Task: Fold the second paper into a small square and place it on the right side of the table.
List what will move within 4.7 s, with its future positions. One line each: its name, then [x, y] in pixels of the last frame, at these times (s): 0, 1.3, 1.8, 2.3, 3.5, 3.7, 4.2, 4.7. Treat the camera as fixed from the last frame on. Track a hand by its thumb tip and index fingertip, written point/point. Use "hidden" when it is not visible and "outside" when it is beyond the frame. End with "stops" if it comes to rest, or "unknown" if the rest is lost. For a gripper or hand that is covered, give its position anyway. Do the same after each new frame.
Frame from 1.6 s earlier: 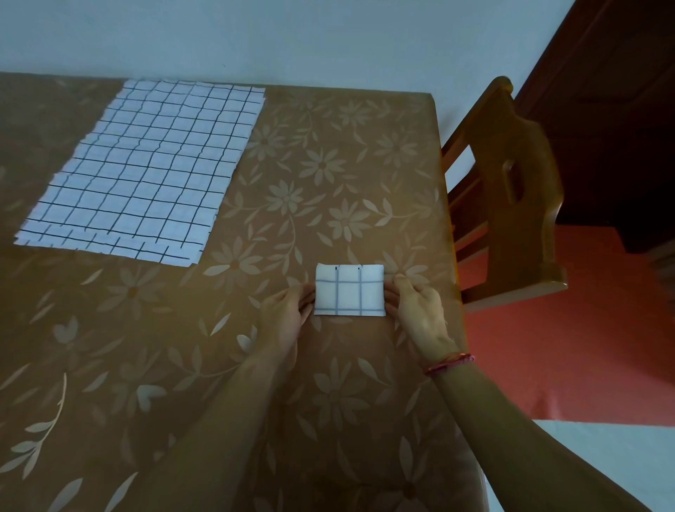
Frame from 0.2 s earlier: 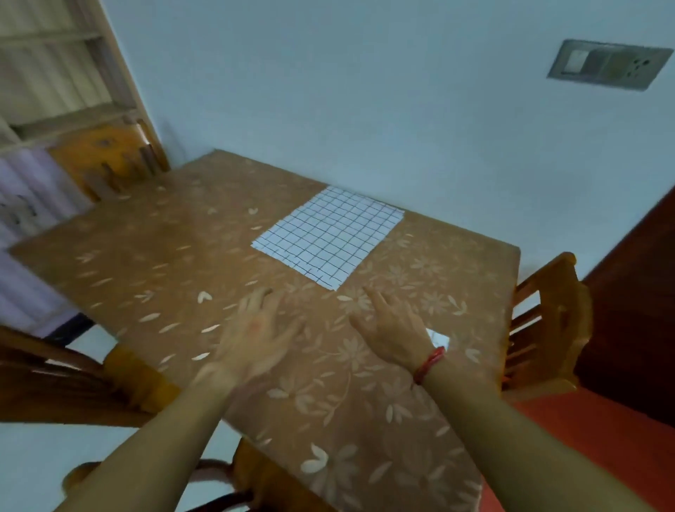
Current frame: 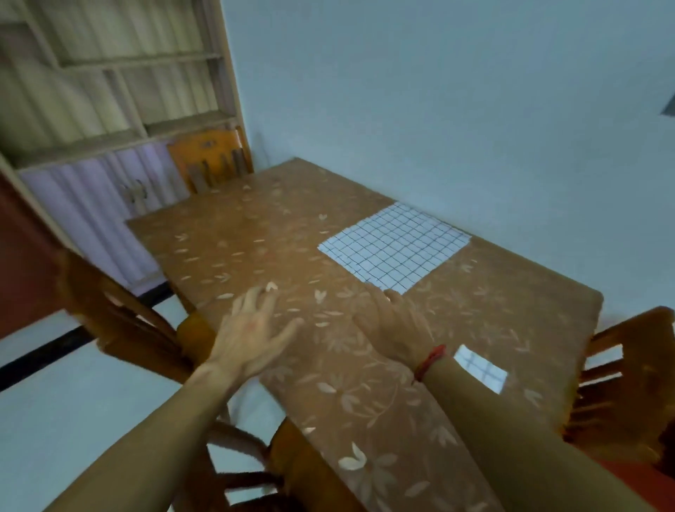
left hand: [301, 315]/[281, 289] outside [55, 275]/[64, 262] [164, 229]/[177, 218] [299, 245]/[308, 235] [322, 245]/[329, 240] [344, 252]/[353, 241] [342, 245]/[338, 250]

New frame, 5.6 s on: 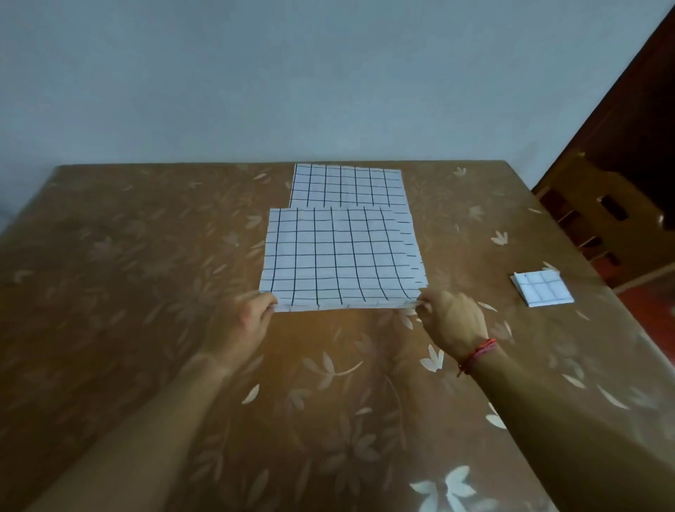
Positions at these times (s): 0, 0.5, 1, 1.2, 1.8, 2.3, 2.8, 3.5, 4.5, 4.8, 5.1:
white grid paper sheet: [341, 261] [336, 325] [332, 395] [331, 391] [332, 379] [337, 366] [331, 365] stops
left hand: [267, 308]/[271, 310] [234, 398]/[234, 401] [204, 448]/[205, 454] [203, 431]/[204, 434] [240, 346]/[241, 346] [284, 370]/[283, 353] [323, 462]/[323, 421] [312, 458]/[312, 420] [264, 464]/[254, 418] [267, 456]/[257, 419] [287, 445]/[279, 414]
right hand: [427, 303]/[423, 310] [453, 387]/[457, 389] [459, 426]/[462, 420] [451, 412]/[456, 400] [420, 380]/[425, 379] [408, 344]/[410, 346] [402, 340]/[412, 332] [329, 460]/[333, 417] [396, 452]/[402, 407] [397, 436]/[401, 405] [407, 405]/[417, 380]

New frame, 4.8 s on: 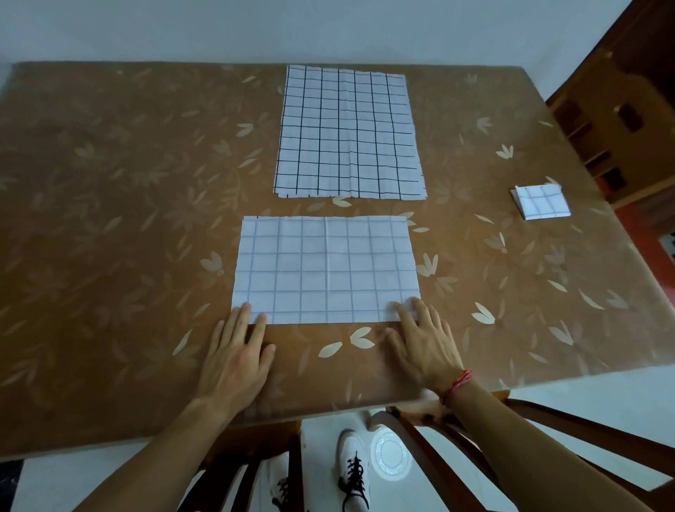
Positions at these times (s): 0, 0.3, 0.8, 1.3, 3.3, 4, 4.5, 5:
white grid paper sheet: [327, 269] [325, 270] [326, 270] [330, 269] [328, 327] [319, 289] stops
left hand: [271, 343]/[260, 316] [288, 336]/[280, 312] [287, 338]/[282, 309] [286, 337]/[281, 308] [254, 362]/[277, 346] [255, 315]/[255, 326] [276, 332]/[259, 300] [267, 323]/[255, 297]
right hand: [390, 327]/[395, 304] [400, 303]/[411, 284] [406, 279]/[406, 290] [407, 269]/[408, 269] [412, 359]/[387, 347] [370, 315]/[377, 306] [374, 308]/[377, 293] [373, 306]/[382, 292]

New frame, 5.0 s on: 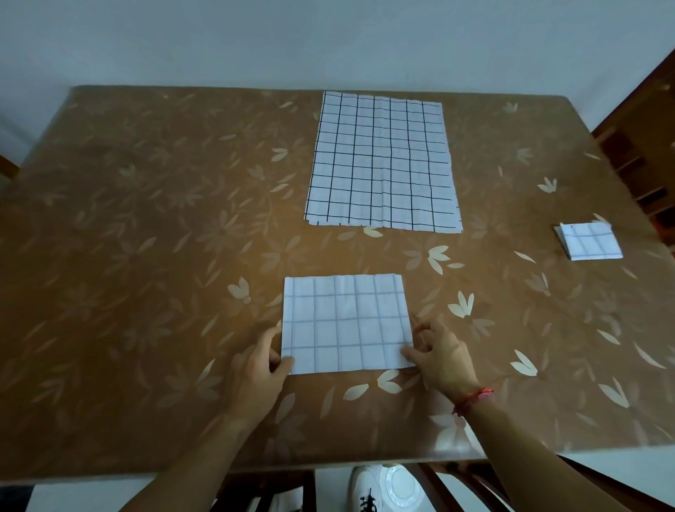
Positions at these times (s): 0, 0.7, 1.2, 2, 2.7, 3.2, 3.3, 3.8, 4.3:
white grid paper sheet: [346, 323] [345, 322] [348, 323] [347, 324] [346, 323] [348, 322] [348, 323] [354, 321] [370, 314]
left hand: [291, 357]/[281, 328] [334, 395]/[336, 369] [332, 398]/[326, 368] [303, 410]/[288, 371] [319, 389]/[313, 355] [318, 386]/[313, 351] [317, 383]/[313, 352] [317, 383]/[313, 350] [345, 378]/[335, 338]
right hand: [403, 347]/[413, 332] [377, 359]/[382, 339] [341, 398]/[349, 365] [380, 401]/[399, 364] [414, 324]/[411, 325] [400, 309]/[405, 328] [398, 307]/[402, 323] [401, 314]/[407, 316] [391, 358]/[391, 355]

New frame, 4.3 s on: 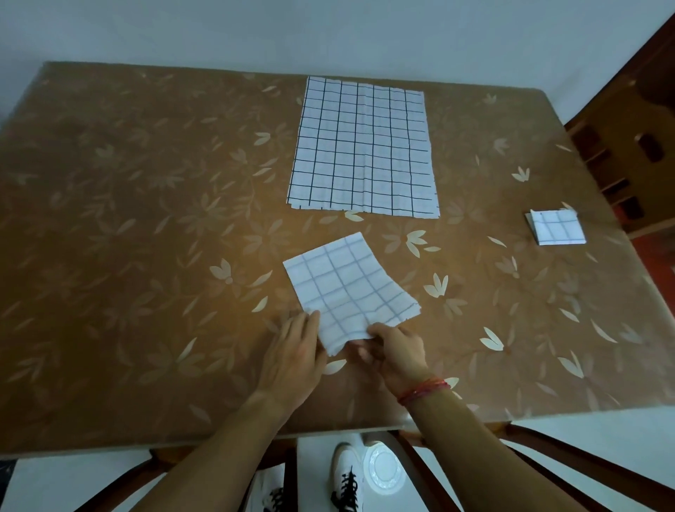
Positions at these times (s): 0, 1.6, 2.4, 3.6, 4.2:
white grid paper sheet: [349, 292] [328, 333] [327, 319] stops
left hand: [325, 353]/[315, 316] [283, 369]/[285, 364] [287, 341]/[275, 318] [292, 333]/[282, 302] [294, 334]/[284, 303]
right hand: [368, 333]/[368, 331] [369, 355]/[370, 349] [368, 321]/[372, 328] [341, 338]/[360, 299] [345, 319]/[340, 272]

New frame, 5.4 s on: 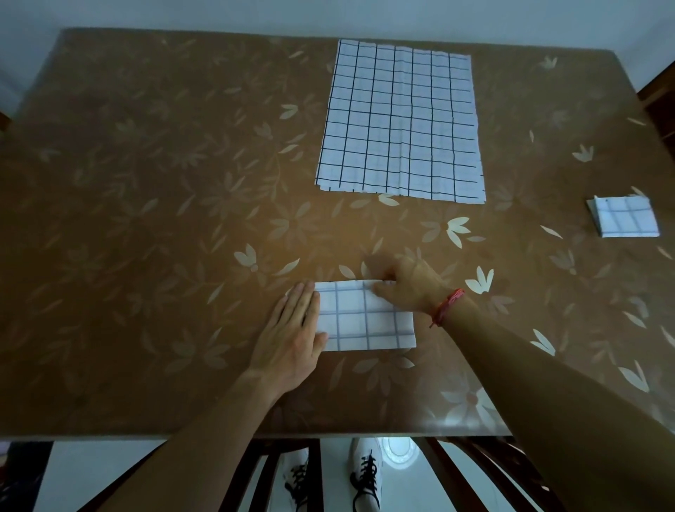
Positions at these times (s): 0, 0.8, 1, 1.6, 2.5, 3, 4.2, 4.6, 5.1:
white grid paper sheet: [362, 315] [372, 328] [370, 340] [360, 347] [360, 327] [363, 324] [360, 324] [357, 325] [361, 330]
left hand: [324, 328]/[314, 290] [337, 362]/[344, 333] [329, 369]/[341, 350] [327, 377]/[329, 363] [326, 338]/[324, 318] [333, 338]/[337, 308] [334, 337]/[333, 303] [335, 334]/[338, 303] [332, 315]/[352, 299]
right hand: [374, 283]/[384, 287] [400, 353]/[402, 329] [395, 370]/[389, 343] [388, 393]/[387, 366] [393, 338]/[398, 317] [393, 332]/[398, 307] [376, 336]/[388, 302] [372, 338]/[384, 301] [378, 324]/[370, 284]

